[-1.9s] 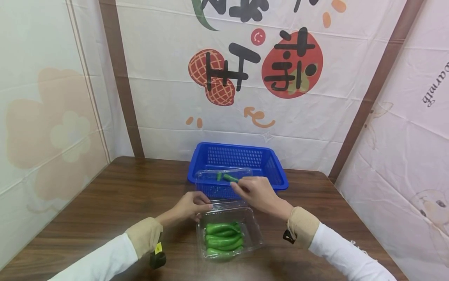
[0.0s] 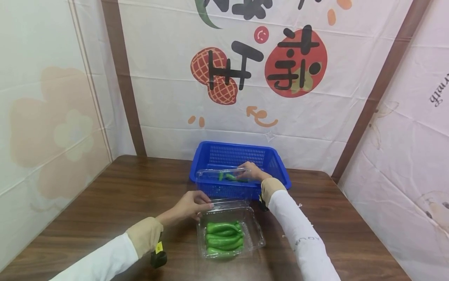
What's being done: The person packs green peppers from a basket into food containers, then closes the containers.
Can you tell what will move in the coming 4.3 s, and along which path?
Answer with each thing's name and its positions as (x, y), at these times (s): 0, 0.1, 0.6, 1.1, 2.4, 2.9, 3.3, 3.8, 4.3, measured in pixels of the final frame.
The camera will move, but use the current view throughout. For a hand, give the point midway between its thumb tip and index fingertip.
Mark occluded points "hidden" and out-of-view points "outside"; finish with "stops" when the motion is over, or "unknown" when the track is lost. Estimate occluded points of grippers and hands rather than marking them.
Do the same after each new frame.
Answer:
curved light green pepper: hidden hidden hidden hidden (241, 171) (250, 161) (251, 150) (241, 157) (229, 190)
right hand: (226, 176) (225, 178) (226, 181) (230, 182) (239, 170) (246, 161) (249, 151) (242, 159) (227, 190)

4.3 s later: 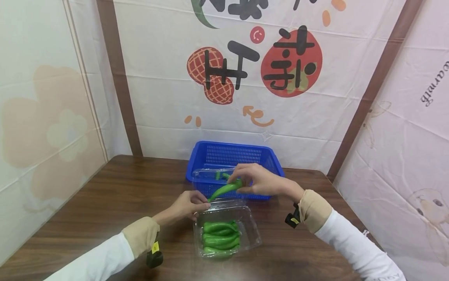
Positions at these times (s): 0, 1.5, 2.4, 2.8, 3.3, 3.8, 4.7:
curved light green pepper: (225, 190) (217, 230) stops
right hand: (223, 189) (214, 230) (214, 230) (216, 219) (225, 185) (233, 167) (231, 163)

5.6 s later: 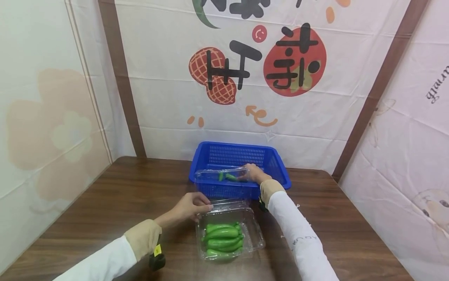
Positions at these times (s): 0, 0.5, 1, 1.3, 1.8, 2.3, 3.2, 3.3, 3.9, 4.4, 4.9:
tapered green pepper: (233, 178) (235, 177) (236, 176) (236, 177) (236, 167) (247, 158) (259, 155) (256, 156) (249, 175) (244, 198) (241, 213)
right hand: (229, 177) (231, 180) (233, 179) (235, 180) (232, 173) (243, 167) (246, 153) (244, 156) (236, 177) (229, 201) (225, 212)

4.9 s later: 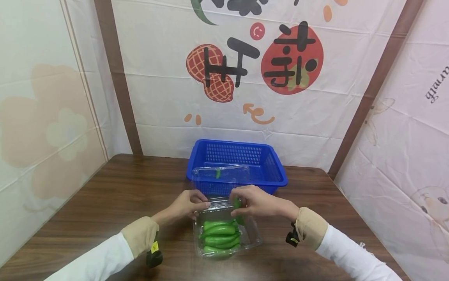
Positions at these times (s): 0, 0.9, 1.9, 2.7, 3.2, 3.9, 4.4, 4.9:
tapered green pepper: (239, 211) (243, 230) (245, 232) (243, 228) stops
right hand: (222, 211) (226, 221) (229, 221) (228, 190) (242, 164) (234, 162) (220, 166) (212, 173)

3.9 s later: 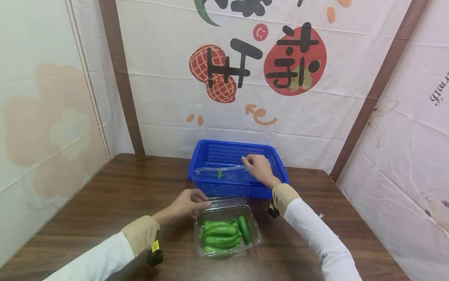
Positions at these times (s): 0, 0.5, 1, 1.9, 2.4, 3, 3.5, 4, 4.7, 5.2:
slender dark green pepper: (220, 174) (220, 174) (220, 174) (221, 175) (222, 175) (225, 176) (224, 176) (236, 163) (254, 159) (255, 165)
right hand: (236, 163) (222, 166) (213, 174) (213, 179) (212, 178) (215, 178) (218, 178) (226, 164) (237, 155) (238, 157)

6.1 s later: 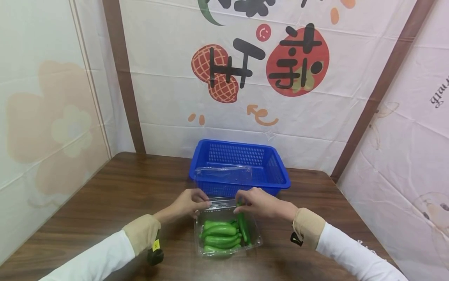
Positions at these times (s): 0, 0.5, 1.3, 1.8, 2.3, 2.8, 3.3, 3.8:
slender dark green pepper: (242, 221) (243, 227) (250, 226) stops
left hand: (200, 203) (200, 203) (199, 203) (201, 201) (204, 196) (194, 196) (201, 199) (204, 205)
right hand: (226, 208) (227, 211) (230, 216) (230, 194) (239, 179) (248, 209) (251, 234) (251, 230)

